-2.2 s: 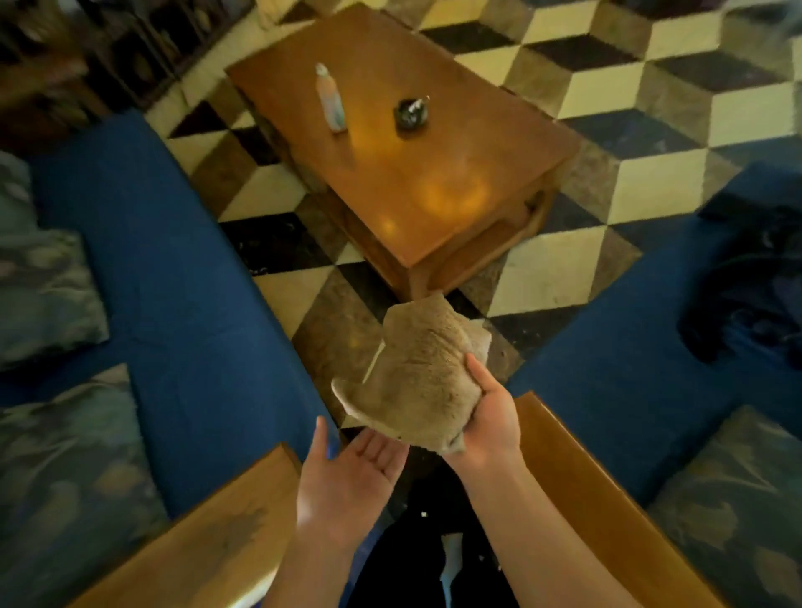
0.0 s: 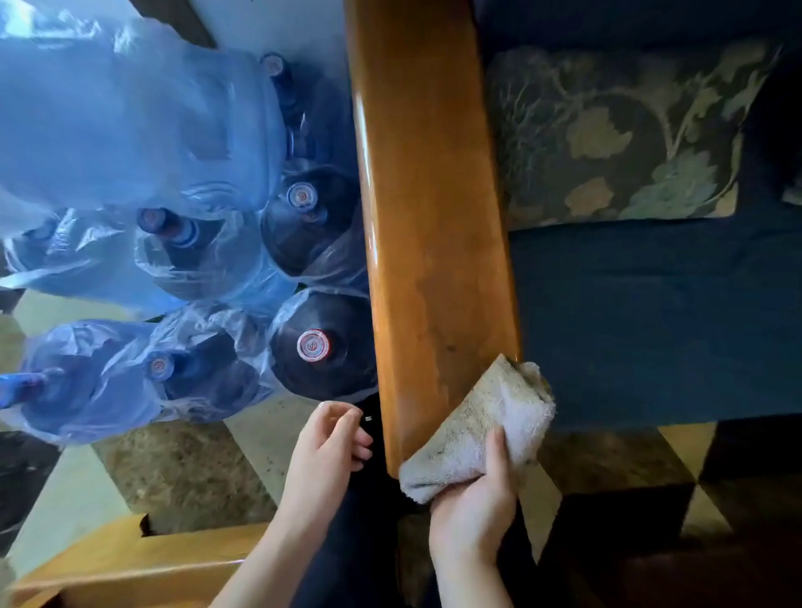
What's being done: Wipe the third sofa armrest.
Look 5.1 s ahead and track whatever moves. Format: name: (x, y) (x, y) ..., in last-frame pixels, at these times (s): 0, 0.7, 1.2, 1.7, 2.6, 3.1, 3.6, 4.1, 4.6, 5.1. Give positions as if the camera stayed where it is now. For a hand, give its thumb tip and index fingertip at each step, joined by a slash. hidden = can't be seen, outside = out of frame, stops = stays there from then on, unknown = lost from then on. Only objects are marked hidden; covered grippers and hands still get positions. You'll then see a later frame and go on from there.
gray-beige towel: hidden hidden (471, 163) (440, 50) (413, 151) (433, 315) (450, 399) (424, 179) outside (417, 94)
left hand: (350, 412)/(361, 419) (370, 254)/(377, 234) (369, 192)/(377, 166) (355, 167)/(371, 155) (354, 291)/(370, 255) (357, 403)/(357, 365) (351, 406)/(344, 379) (345, 213)/(351, 196) (380, 158)/(358, 146) (385, 283)/(378, 256)

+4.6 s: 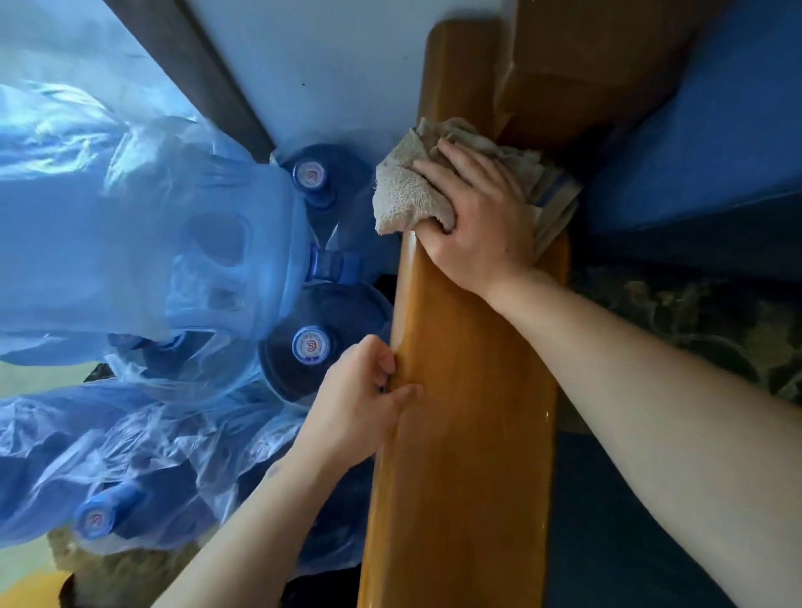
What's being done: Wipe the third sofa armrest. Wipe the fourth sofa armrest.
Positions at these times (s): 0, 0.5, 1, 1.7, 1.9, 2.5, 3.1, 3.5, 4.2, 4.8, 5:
gray-beige towel: (471, 186) (482, 345) outside (465, 526) (466, 369) (499, 226) outside outside hidden hidden hidden
left hand: (415, 387)/(391, 373) (386, 573)/(384, 547) outside (355, 570)/(366, 551) (417, 505)/(388, 468) (411, 517)/(390, 467) outside outside unknown
right hand: (422, 214)/(421, 161) (441, 393)/(441, 324) outside (424, 575)/(426, 508) (457, 383)/(460, 329) (481, 259)/(479, 215) outside outside unknown

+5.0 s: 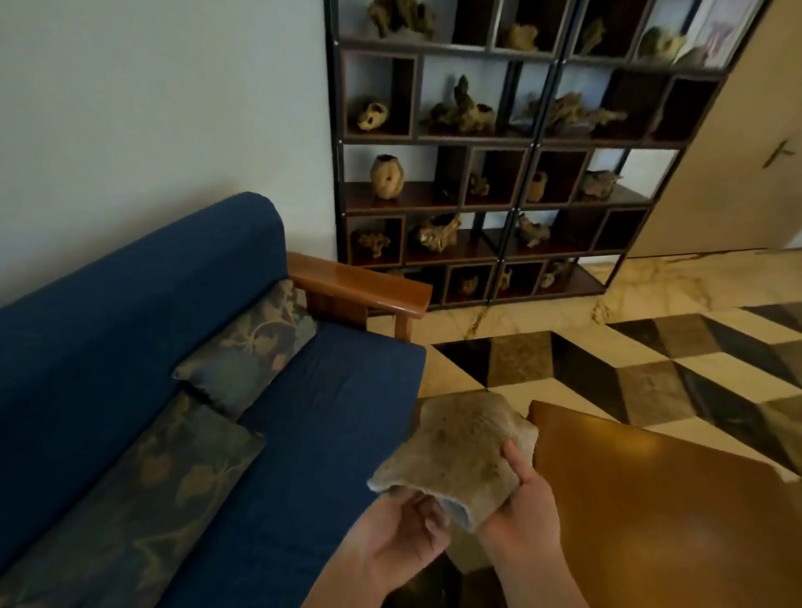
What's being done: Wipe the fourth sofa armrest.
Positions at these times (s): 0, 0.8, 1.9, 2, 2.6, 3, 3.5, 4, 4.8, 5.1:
gray-beige towel: (459, 454) (501, 285) (426, 284) (419, 281) (373, 266) (329, 258) (300, 253) (333, 261) (412, 290) (406, 286)
left hand: (424, 472)/(443, 479) (462, 303)/(467, 301) (391, 291)/(392, 288) (385, 290)/(385, 288) (348, 284)/(322, 276) (339, 280)/(303, 279) (337, 279)/(303, 282) (376, 291)/(375, 291) (435, 282)/(421, 294) (426, 296)/(419, 290)
right hand: (498, 441)/(470, 439) (524, 270)/(519, 276) (422, 274)/(428, 285) (413, 270)/(421, 276) (370, 260)/(370, 260) (324, 250)/(325, 251) (296, 259)/(301, 253) (336, 271)/(340, 264) (430, 295)/(421, 298) (422, 290)/(414, 293)

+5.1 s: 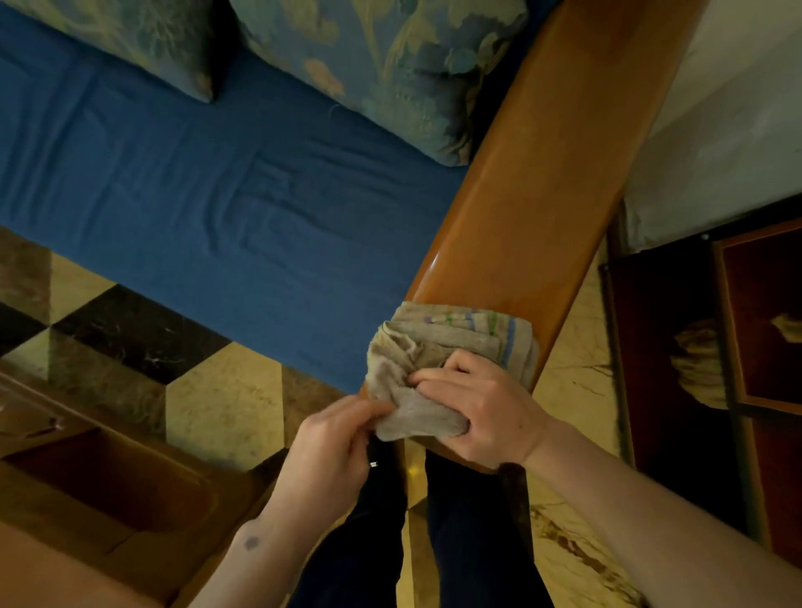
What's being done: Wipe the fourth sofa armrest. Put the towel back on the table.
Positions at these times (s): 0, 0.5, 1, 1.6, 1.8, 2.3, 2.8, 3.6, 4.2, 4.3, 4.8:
gray-beige towel: (447, 364) (589, 125) (638, 3) (528, 221) (470, 352) outside hidden outside hidden hidden outside
left hand: (368, 425)/(391, 405) (495, 242)/(507, 200) (561, 186)/(565, 144) (482, 430)/(480, 392) (427, 516)/(421, 462) outside unknown
right hand: (427, 418)/(415, 389) (572, 157)/(556, 129) (625, 7)/(615, 5) (508, 255)/(495, 243) (450, 391)/(433, 377) outside unknown

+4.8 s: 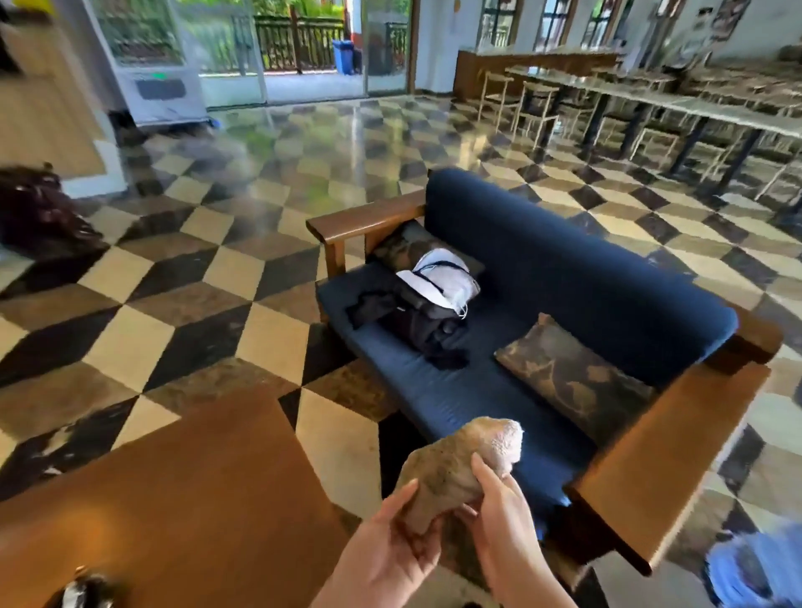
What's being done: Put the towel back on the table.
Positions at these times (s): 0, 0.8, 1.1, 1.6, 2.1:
gray-beige towel: (459, 466) (294, 408) (280, 355) (257, 399) (290, 465)
left hand: (429, 494)/(438, 494) (285, 415)/(284, 408) (269, 355)/(268, 344) (250, 411)/(251, 415) (289, 491)/(295, 488)
right hand: (472, 458)/(456, 458) (306, 374)/(312, 396) (287, 338)/(299, 356) (240, 381)/(248, 389) (276, 446)/(284, 448)

